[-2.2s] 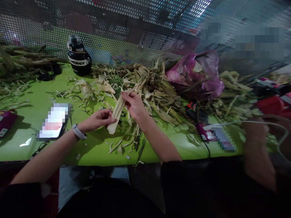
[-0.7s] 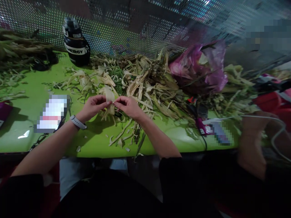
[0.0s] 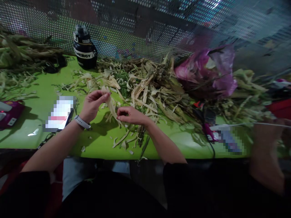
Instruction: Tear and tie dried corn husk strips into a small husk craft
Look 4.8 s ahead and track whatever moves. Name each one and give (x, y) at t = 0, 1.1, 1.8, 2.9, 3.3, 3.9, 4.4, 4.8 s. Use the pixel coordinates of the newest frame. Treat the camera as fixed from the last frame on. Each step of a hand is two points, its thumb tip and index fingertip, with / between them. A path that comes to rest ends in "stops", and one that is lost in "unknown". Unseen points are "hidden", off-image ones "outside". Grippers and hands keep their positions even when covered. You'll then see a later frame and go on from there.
wide pale corn husk: (110, 104) (121, 94) (118, 100) (118, 99) (120, 98) (118, 108) (93, 115) (114, 97)
left hand: (108, 96)/(107, 94) (117, 105)/(116, 107) (117, 108)/(117, 108) (118, 112)/(114, 114) (117, 112)/(113, 115) (122, 120)/(120, 123) (106, 107)/(111, 112) (119, 104)/(118, 95)
right hand: (117, 119)/(119, 119) (121, 101)/(125, 102) (121, 104)/(123, 105) (120, 110)/(119, 112) (120, 111)/(120, 113) (122, 110)/(122, 112) (161, 83)/(159, 94) (116, 112)/(119, 114)

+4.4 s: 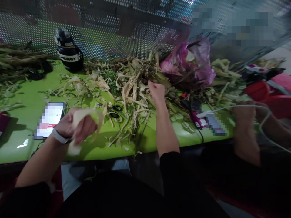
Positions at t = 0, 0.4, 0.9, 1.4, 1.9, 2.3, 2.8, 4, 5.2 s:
wide pale corn husk: (83, 118) (103, 99) (107, 109) (105, 100) (110, 101) (112, 102) (112, 100) (114, 100) (114, 105)
left hand: (94, 109)/(102, 113) (108, 105)/(107, 96) (106, 117)/(102, 116) (107, 108)/(104, 110) (111, 113)/(109, 114) (110, 110)/(110, 113) (110, 109)/(108, 114) (105, 109)/(106, 109) (111, 112)/(113, 110)
right hand: (147, 80)/(147, 90) (106, 112)/(110, 114) (116, 97)/(121, 102) (114, 103)/(116, 106) (111, 115)/(111, 114) (112, 109)/(114, 110) (110, 111)/(111, 111) (113, 110)/(111, 106) (112, 108)/(114, 105)

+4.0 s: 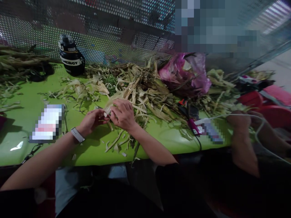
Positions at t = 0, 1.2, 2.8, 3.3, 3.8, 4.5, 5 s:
wide pale corn husk: (114, 104) (113, 109) (116, 110) (82, 81) (85, 89) (93, 91) (92, 94)
left hand: (104, 113)/(105, 113) (110, 116)/(112, 114) (110, 122)/(113, 120) (88, 96)/(88, 94) (94, 100)/(91, 102) (100, 103)/(99, 104) (99, 105)/(98, 107)
right hand: (112, 114)/(110, 110) (111, 112)/(113, 110) (116, 111)/(119, 106) (130, 95)/(130, 94) (105, 118)/(102, 117) (135, 96)/(137, 98) (101, 87)/(103, 87)

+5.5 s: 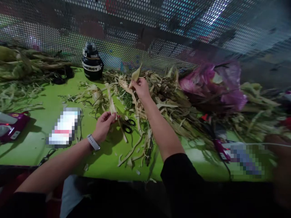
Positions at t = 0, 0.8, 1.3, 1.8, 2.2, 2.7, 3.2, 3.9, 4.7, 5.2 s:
wide pale corn husk: (111, 103) (114, 100) (112, 98) (110, 96) (108, 94) (122, 104) (122, 105) (112, 100) (116, 107) (115, 109)
long narrow pale husk strip: hidden hidden hidden (114, 72) (122, 104) (131, 110) (128, 115) (135, 100) (119, 100) (117, 101)
right hand: (132, 79)/(134, 81) (144, 98)/(141, 96) (133, 81)/(132, 78) (124, 72)/(121, 73) (135, 97)/(131, 98) (137, 105)/(137, 103) (134, 114)/(132, 114) (135, 107)/(135, 103) (123, 114)/(122, 113) (123, 115)/(122, 113)

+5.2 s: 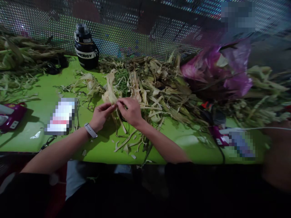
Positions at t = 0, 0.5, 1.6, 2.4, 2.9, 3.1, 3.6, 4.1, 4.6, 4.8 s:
wide pale corn husk: (110, 97) (109, 97) (110, 96) (111, 95) (112, 94) (106, 91) (106, 91) (107, 89) stops
long narrow pale husk strip: (111, 88) (112, 89) (114, 88) (114, 87) (135, 86) (132, 83) (123, 89) hidden hidden hidden
left hand: (117, 107)/(116, 104) (116, 107)/(115, 105) (117, 107)/(117, 104) (115, 107)/(115, 104) (112, 103)/(110, 102) (109, 100)/(105, 96) (109, 100)/(102, 93) (106, 97)/(107, 94) (109, 99)/(108, 94) (108, 98)/(108, 93)
right hand: (117, 103)/(117, 102) (115, 104)/(117, 104) (117, 103)/(118, 103) (119, 103)/(119, 100) (124, 96)/(127, 96) (127, 94)/(129, 94) (120, 102)/(120, 100) (149, 85)/(146, 85) (151, 80)/(152, 84) (155, 75)/(156, 80)

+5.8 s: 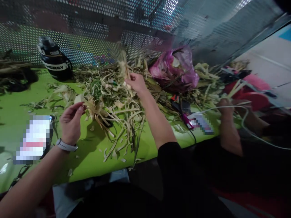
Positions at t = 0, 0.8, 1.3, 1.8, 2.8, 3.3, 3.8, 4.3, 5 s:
wide pale corn husk: (80, 100) (74, 101) (78, 102) (89, 108) (87, 108) (87, 107) (79, 103) (84, 105) (88, 108)
short curled beige husk strip: hidden (105, 81) (105, 97) (101, 119) (104, 119) (99, 117) (104, 116) hidden hidden
left hand: (83, 108)/(82, 103) (80, 108)/(79, 103) (85, 109)/(84, 105) (94, 118)/(97, 116) (84, 110)/(89, 112) (94, 116)/(94, 118) (81, 110)/(82, 111) (89, 111)/(90, 113) (95, 118)/(96, 120)

